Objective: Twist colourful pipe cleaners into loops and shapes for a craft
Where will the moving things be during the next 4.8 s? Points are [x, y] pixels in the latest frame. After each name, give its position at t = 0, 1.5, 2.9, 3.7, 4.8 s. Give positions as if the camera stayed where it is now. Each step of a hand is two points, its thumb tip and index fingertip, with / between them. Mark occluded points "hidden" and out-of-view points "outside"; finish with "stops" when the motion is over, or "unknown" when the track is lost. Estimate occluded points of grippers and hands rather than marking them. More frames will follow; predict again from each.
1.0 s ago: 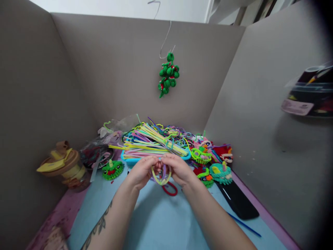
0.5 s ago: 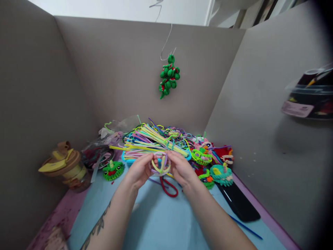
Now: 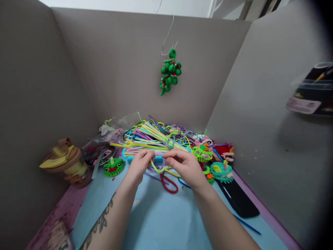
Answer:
looped yellow, pink and purple pipe cleaner shape: [159, 166] [162, 166] [161, 170] [161, 172] [161, 165]
left hand: [156, 152]/[152, 160] [155, 149]/[160, 152] [168, 164]/[162, 156] [164, 162]/[160, 159] [160, 159]/[162, 160]
right hand: [164, 160]/[162, 159] [166, 156]/[170, 158] [162, 158]/[164, 164] [162, 159]/[158, 158] [162, 157]/[160, 158]

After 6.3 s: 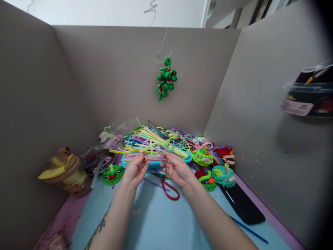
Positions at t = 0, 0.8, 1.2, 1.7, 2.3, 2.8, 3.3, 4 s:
left hand: [144, 155]/[143, 154] [144, 156]/[144, 154] [145, 156]/[145, 154] [146, 156]/[145, 155] [159, 158]/[157, 162] [159, 160]/[158, 161] [157, 157]/[155, 160] [159, 159]/[160, 159]
right hand: [166, 153]/[163, 155] [164, 157]/[165, 156] [162, 160]/[163, 161] [165, 156]/[166, 159] [161, 164]/[156, 165] [158, 169]/[159, 171] [161, 164]/[164, 166] [164, 163]/[169, 163]

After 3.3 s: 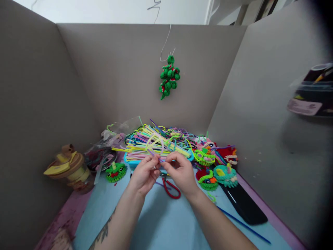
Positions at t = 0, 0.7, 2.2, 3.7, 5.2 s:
looped yellow, pink and purple pipe cleaner shape: [156, 148] [156, 147] [162, 176] [162, 179] [162, 180]
left hand: [159, 155]/[157, 158] [162, 157]/[162, 157] [162, 163]/[159, 171] [159, 163]/[161, 168] [161, 165]/[161, 162]
right hand: [163, 162]/[166, 164] [167, 161]/[171, 161] [164, 163]/[163, 159] [160, 165]/[158, 163] [162, 169]/[165, 171]

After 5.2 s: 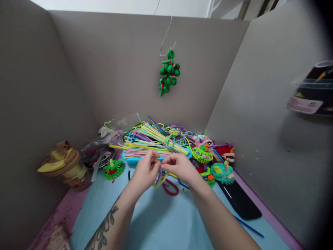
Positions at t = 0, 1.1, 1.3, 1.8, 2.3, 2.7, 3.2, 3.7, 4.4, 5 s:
looped yellow, pink and purple pipe cleaner shape: [160, 177] [159, 156] [161, 152] [161, 152] [161, 152] [164, 143] [157, 147] [160, 147] [158, 147] [169, 143]
left hand: [160, 163]/[159, 160] [150, 150]/[151, 149] [154, 153]/[156, 151] [154, 155]/[155, 153] [155, 156]/[155, 154] [146, 148]/[144, 150] [161, 154]/[160, 157] [161, 155]/[160, 158] [159, 155]/[160, 159] [159, 153]/[159, 152]
right hand: [161, 167]/[163, 168] [167, 155]/[167, 153] [168, 154]/[169, 152] [169, 153]/[169, 150] [169, 152]/[168, 150] [171, 149]/[172, 150] [162, 156]/[162, 158] [162, 158]/[162, 158] [160, 157]/[161, 161] [171, 150]/[172, 150]

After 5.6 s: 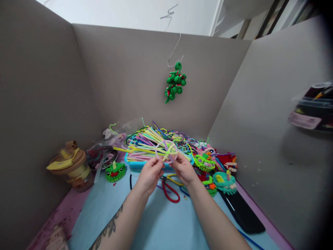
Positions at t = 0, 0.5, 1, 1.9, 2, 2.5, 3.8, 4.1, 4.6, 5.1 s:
looped yellow, pink and purple pipe cleaner shape: [166, 151] [166, 151] [165, 153] [164, 159] [166, 156] [160, 159] [138, 150] [124, 144] [121, 144] [130, 145]
left hand: [165, 160]/[164, 161] [167, 160]/[165, 163] [162, 159]/[162, 152] [154, 154]/[153, 153] [156, 154]/[153, 151] [156, 156]/[155, 152] [131, 148]/[130, 145] [118, 146]/[116, 145] [115, 146]/[113, 145] [123, 146]/[122, 144]
right hand: [172, 161]/[173, 160] [172, 159]/[172, 159] [173, 157]/[173, 157] [172, 157]/[172, 160] [174, 155]/[174, 159] [167, 158]/[166, 160] [162, 155]/[161, 156] [166, 142]/[165, 143] [151, 151]/[151, 152] [170, 137]/[167, 136]

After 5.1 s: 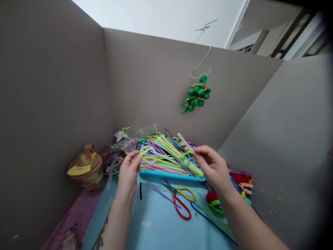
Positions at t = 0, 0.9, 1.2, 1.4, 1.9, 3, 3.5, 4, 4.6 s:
looped yellow, pink and purple pipe cleaner shape: [148, 155] [154, 179] [150, 178] [149, 178] [147, 179] [149, 181] [147, 180] [151, 185] [177, 212]
pale pink pipe cleaner: [187, 145] [171, 160] hidden hidden hidden hidden hidden hidden hidden
yellow-green pipe cleaner: hidden hidden hidden hidden hidden outside outside outside [215, 232]
left hand: [142, 155]/[139, 153] [155, 186]/[150, 181] [148, 185]/[144, 181] [146, 184]/[143, 181] [142, 183]/[140, 180] [143, 185]/[141, 180] [142, 184]/[138, 179] [147, 188]/[143, 181] [175, 211]/[175, 205]
right hand: [195, 155]/[191, 153] [179, 162]/[172, 161] [159, 160]/[150, 157] [160, 159]/[152, 155] [161, 156]/[158, 156] [183, 241]/[170, 234] unknown

